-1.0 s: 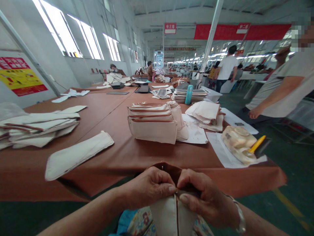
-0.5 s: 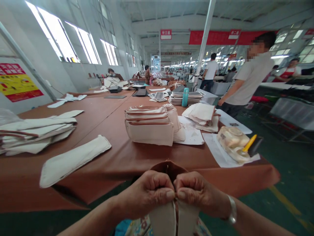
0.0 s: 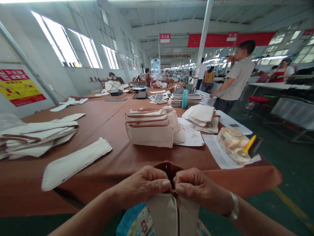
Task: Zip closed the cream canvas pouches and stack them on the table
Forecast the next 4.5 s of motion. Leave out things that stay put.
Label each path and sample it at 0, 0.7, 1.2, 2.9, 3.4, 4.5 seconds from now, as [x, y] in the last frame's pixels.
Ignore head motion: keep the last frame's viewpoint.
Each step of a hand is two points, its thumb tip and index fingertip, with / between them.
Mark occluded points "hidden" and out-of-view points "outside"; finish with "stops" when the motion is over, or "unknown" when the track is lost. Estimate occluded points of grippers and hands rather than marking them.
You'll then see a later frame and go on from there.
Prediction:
cream canvas pouch with brown zipper: [173, 211] [173, 213] [177, 213] [202, 120] stops
cream canvas pouch with brown zipper: [148, 121] [148, 121] [148, 121] [148, 121] [143, 125] [141, 140]
left hand: [172, 184]/[167, 197] [175, 196]/[171, 201] [172, 193]/[173, 199] [166, 127]/[166, 128] [160, 134]/[161, 134] unknown
right hand: [179, 190]/[185, 198] [189, 196]/[185, 200] [186, 195]/[182, 203] [188, 126]/[188, 126] [153, 119]/[153, 119] [134, 138]/[131, 137]

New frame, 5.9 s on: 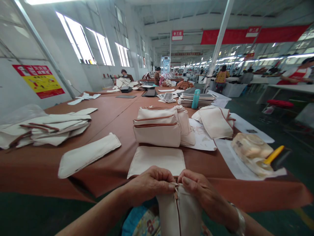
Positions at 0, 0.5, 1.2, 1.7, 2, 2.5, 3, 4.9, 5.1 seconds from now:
cream canvas pouch with brown zipper: [179, 212] [184, 218] [183, 228] [190, 234] outside [196, 233] [194, 234] outside outside
left hand: [178, 189]/[175, 193] [179, 193]/[179, 200] [192, 197]/[184, 207] [189, 211]/[185, 217] [194, 213]/[188, 220] [178, 214]/[184, 203] [184, 204]/[183, 213] [171, 231]/[154, 219] outside/[171, 214]
right hand: [181, 181]/[183, 192] [181, 192]/[186, 197] [196, 209]/[191, 215] [200, 197]/[204, 218] [198, 213]/[208, 225] [203, 209]/[202, 217] [199, 212]/[196, 216] outside/[238, 235] [229, 226]/[238, 227]

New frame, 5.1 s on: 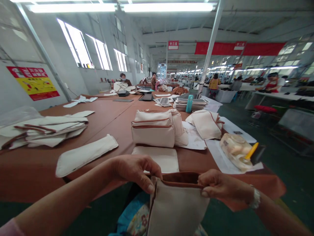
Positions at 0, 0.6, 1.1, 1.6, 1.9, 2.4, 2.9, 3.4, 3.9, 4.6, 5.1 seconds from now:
cream canvas pouch with brown zipper: [177, 206] [171, 203] [177, 194] [178, 191] [178, 191] [178, 193] [173, 195] [181, 197] [181, 194] [178, 195] [180, 199]
left hand: [155, 197]/[162, 188] [183, 195]/[178, 186] [179, 175]/[177, 179] [177, 174]/[175, 179] [178, 175]/[175, 180] [178, 174]/[175, 179] [185, 176]/[172, 186] [184, 181]/[179, 190] [185, 179]/[177, 188] [178, 174]/[168, 183] [176, 194]/[175, 187]
right hand: [204, 195]/[212, 198] [182, 183]/[184, 191] [182, 170]/[182, 180] [179, 173]/[182, 180] [179, 170]/[179, 177] [181, 175]/[182, 177] [186, 184]/[182, 187] [184, 178]/[191, 191] [187, 173]/[190, 188] [187, 182]/[190, 191] [188, 182]/[189, 190]

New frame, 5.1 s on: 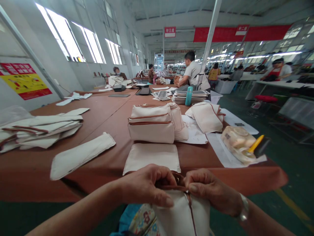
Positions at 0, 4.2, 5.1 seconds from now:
cream canvas pouch with brown zipper: [182, 211] [202, 114] [202, 114]
cream canvas pouch with brown zipper: [152, 157] [184, 212] [174, 191]
left hand: [177, 208]/[176, 196] outside/[217, 222] [171, 173]/[170, 179]
right hand: [190, 188]/[192, 197] outside/[269, 215] [177, 169]/[177, 177]

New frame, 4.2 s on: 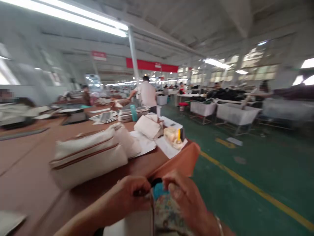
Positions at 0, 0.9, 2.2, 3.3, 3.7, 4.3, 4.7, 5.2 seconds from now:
cream canvas pouch with brown zipper: [135, 222] [116, 205] [122, 199] [122, 203] [124, 204] [123, 208] [125, 205] [125, 205]
left hand: [155, 206]/[150, 203] [114, 195]/[115, 202] [120, 186]/[118, 190] [125, 185]/[121, 197] [125, 187]/[123, 200] [120, 195]/[121, 200] [123, 193]/[122, 199] [124, 190]/[122, 198]
right hand: [170, 183]/[164, 175] [119, 187]/[122, 195] [123, 188]/[128, 194] [129, 188]/[127, 189] [127, 190]/[126, 193] [130, 189]/[128, 187] [128, 191]/[128, 188] [130, 189]/[127, 188]

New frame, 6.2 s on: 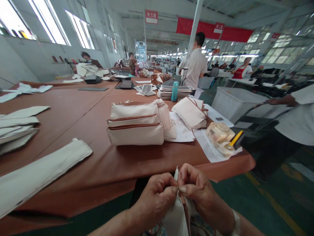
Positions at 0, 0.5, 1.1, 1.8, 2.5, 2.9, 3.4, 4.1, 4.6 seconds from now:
cream canvas pouch with brown zipper: [180, 212] [180, 215] [182, 210] [176, 215] [183, 217] [191, 215] [192, 210] [206, 209] hidden
left hand: [178, 191]/[175, 197] [175, 189]/[175, 198] [182, 186]/[174, 194] [183, 196]/[178, 199] [191, 199]/[178, 203] [196, 198]/[183, 202] [204, 197]/[189, 205] [199, 220]/[190, 195] outside/[197, 235]
right hand: [181, 189]/[185, 185] [184, 188]/[185, 195] [180, 190]/[184, 194] [190, 207]/[183, 205] [192, 194]/[193, 207] [196, 196]/[195, 203] [205, 201]/[205, 205] [221, 190]/[212, 184] outside/[170, 200]

